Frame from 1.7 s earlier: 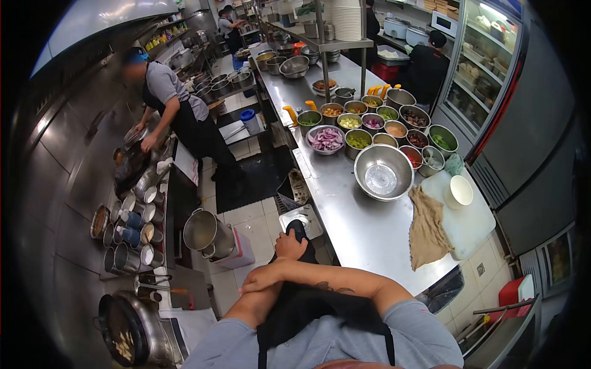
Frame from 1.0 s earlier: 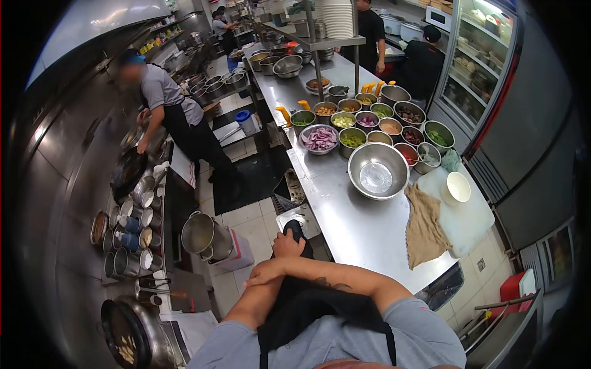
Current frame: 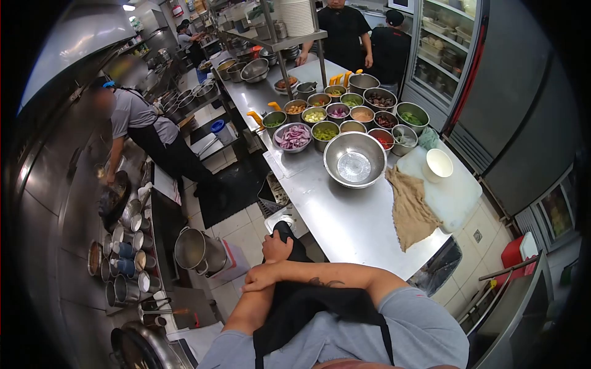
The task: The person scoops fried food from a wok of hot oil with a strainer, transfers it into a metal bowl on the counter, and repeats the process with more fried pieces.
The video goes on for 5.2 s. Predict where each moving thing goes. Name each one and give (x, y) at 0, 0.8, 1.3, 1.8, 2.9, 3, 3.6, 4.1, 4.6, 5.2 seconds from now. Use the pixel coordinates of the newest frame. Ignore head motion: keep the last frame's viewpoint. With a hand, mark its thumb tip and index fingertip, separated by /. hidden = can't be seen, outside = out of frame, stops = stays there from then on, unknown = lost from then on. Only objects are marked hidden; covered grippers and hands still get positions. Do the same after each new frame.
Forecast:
left hand: (289, 240)/(276, 233) (287, 240)/(274, 236) (286, 241)/(274, 236) (286, 241)/(273, 236) (287, 241)/(274, 236) (287, 241)/(275, 237) (287, 242)/(275, 237) (240, 234)/(220, 229) (279, 242)/(263, 232) (285, 243)/(272, 238)
right hand: (244, 291)/(254, 288) (239, 299)/(244, 296) (239, 299)/(242, 294) (246, 287)/(249, 285) (252, 282)/(253, 280) (252, 280)/(253, 279) (251, 283)/(255, 278) (293, 188)/(297, 169) (264, 265)/(263, 255) (226, 317)/(225, 312)

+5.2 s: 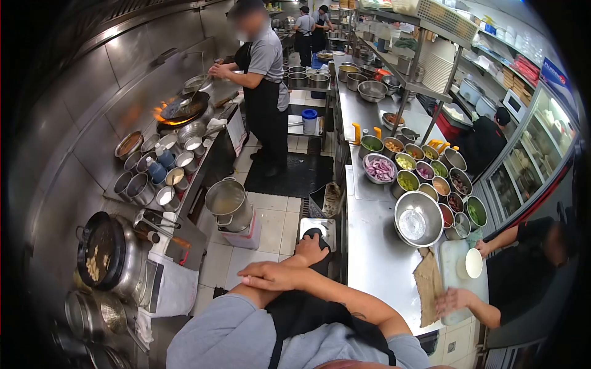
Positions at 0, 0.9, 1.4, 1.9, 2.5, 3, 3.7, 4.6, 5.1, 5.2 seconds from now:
left hand: (325, 250)/(315, 238) (325, 249)/(315, 234) (325, 249)/(315, 235) (327, 248)/(318, 235) (327, 249)/(318, 235) (325, 249)/(316, 235) (282, 308)/(275, 291) (204, 364)/(214, 365) outside outside
right hand: (249, 281)/(245, 275) (274, 266)/(274, 266) (277, 266)/(276, 268) (275, 265)/(277, 266) (276, 266)/(278, 267) (273, 268)/(274, 268) (254, 299)/(250, 293) (177, 338)/(177, 335) (116, 355)/(124, 359) (115, 360)/(123, 366)

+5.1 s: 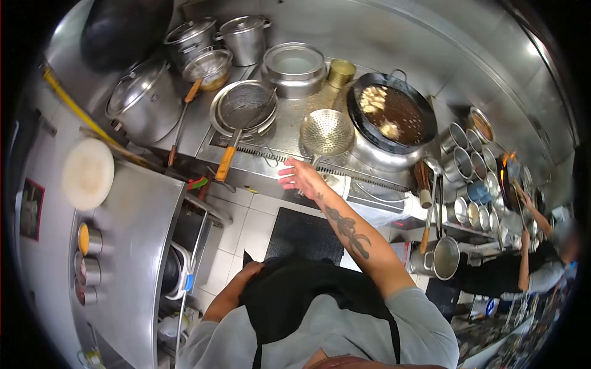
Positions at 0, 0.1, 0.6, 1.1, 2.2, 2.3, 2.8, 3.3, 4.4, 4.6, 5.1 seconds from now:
mesh strainer with orange handle: (247, 106) (247, 106) (245, 105) (230, 64) (244, 104) stops
mesh skimmer with metal handle: (249, 110) (249, 110) (235, 102) (248, 82) (412, 88) (407, 84) (387, 77) (431, 98) (393, 105) (398, 106) (397, 110)
batch of fried food pieces: (374, 101) (374, 101) (374, 101) (374, 101) (374, 101) (374, 101) (374, 101) (374, 101) (378, 104) (382, 104) (387, 106)
left hand: (267, 266)/(269, 269) (260, 271)/(263, 273) (220, 160)/(231, 162) (210, 125)/(213, 125) (217, 176)/(233, 178) (217, 183)/(231, 185) (235, 233)/(237, 239) (249, 249)/(247, 245) (244, 255)/(242, 254) (243, 257)/(241, 256) (243, 260)/(242, 260)
right hand: (291, 159)/(284, 165) (280, 152)/(272, 161) (260, 147)/(261, 148) (285, 141)/(284, 136) (415, 134)/(413, 133) (410, 129)/(408, 128) (407, 136)/(401, 130) (449, 150)/(444, 143) (398, 145)/(399, 143) (401, 146)/(402, 144) (408, 151)/(408, 149)

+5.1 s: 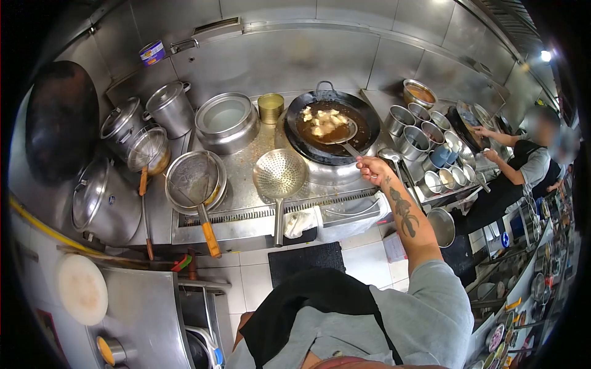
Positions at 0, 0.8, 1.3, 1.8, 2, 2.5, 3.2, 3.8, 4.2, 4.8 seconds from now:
mesh skimmer with metal handle: (334, 129) (327, 115) (330, 122) (341, 118) (340, 114) (341, 111) (336, 125) (296, 152) (291, 143) (191, 173)
batch of fried food pieces: (325, 122) (325, 113) (329, 119) (340, 117) (339, 112) (337, 107) (334, 122) (286, 175) (272, 181) (272, 181)
left hand: (257, 318)/(255, 318) (257, 328)/(256, 329) (257, 325)/(256, 326) (257, 327)/(256, 327) (258, 329)/(257, 330) (260, 330)/(259, 330) (260, 321)/(259, 321) (257, 317)/(257, 318) (253, 322)/(253, 323) (236, 320)/(237, 322)
right hand: (360, 160)/(358, 158) (340, 151)/(340, 148) (347, 152)/(347, 155) (352, 149)/(352, 147) (349, 143)/(349, 142) (353, 158)/(354, 154) (367, 180)/(364, 174) (340, 225)/(336, 215) (328, 219)/(326, 208) (226, 226)/(224, 222)

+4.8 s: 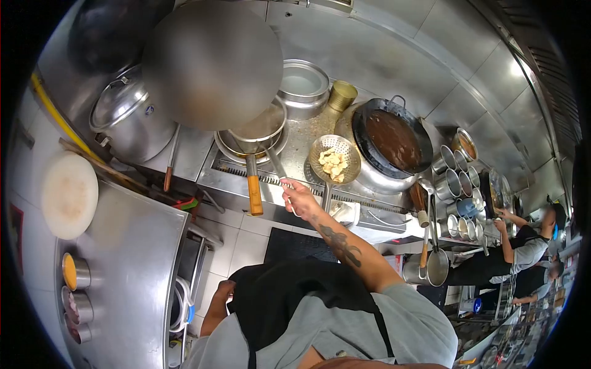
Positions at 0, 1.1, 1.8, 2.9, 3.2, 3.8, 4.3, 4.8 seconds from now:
perforated steel ladle: (334, 160) (335, 160) (346, 146) (329, 156) (357, 157) (451, 342) outside outside
batch of fried food pieces: (333, 163) (341, 165) (365, 152) (351, 171) (388, 195) outside outside outside
left hand: (236, 286)/(236, 288) (325, 215)/(327, 219) (349, 224)/(346, 218) (330, 202)/(327, 203) (352, 221)/(347, 224) (428, 368)/(428, 368) outside outside
right hand: (284, 188)/(280, 183) (357, 271)/(347, 274) (370, 311)/(364, 309) (352, 320)/(351, 318) (354, 331)/(354, 329) outside outside outside

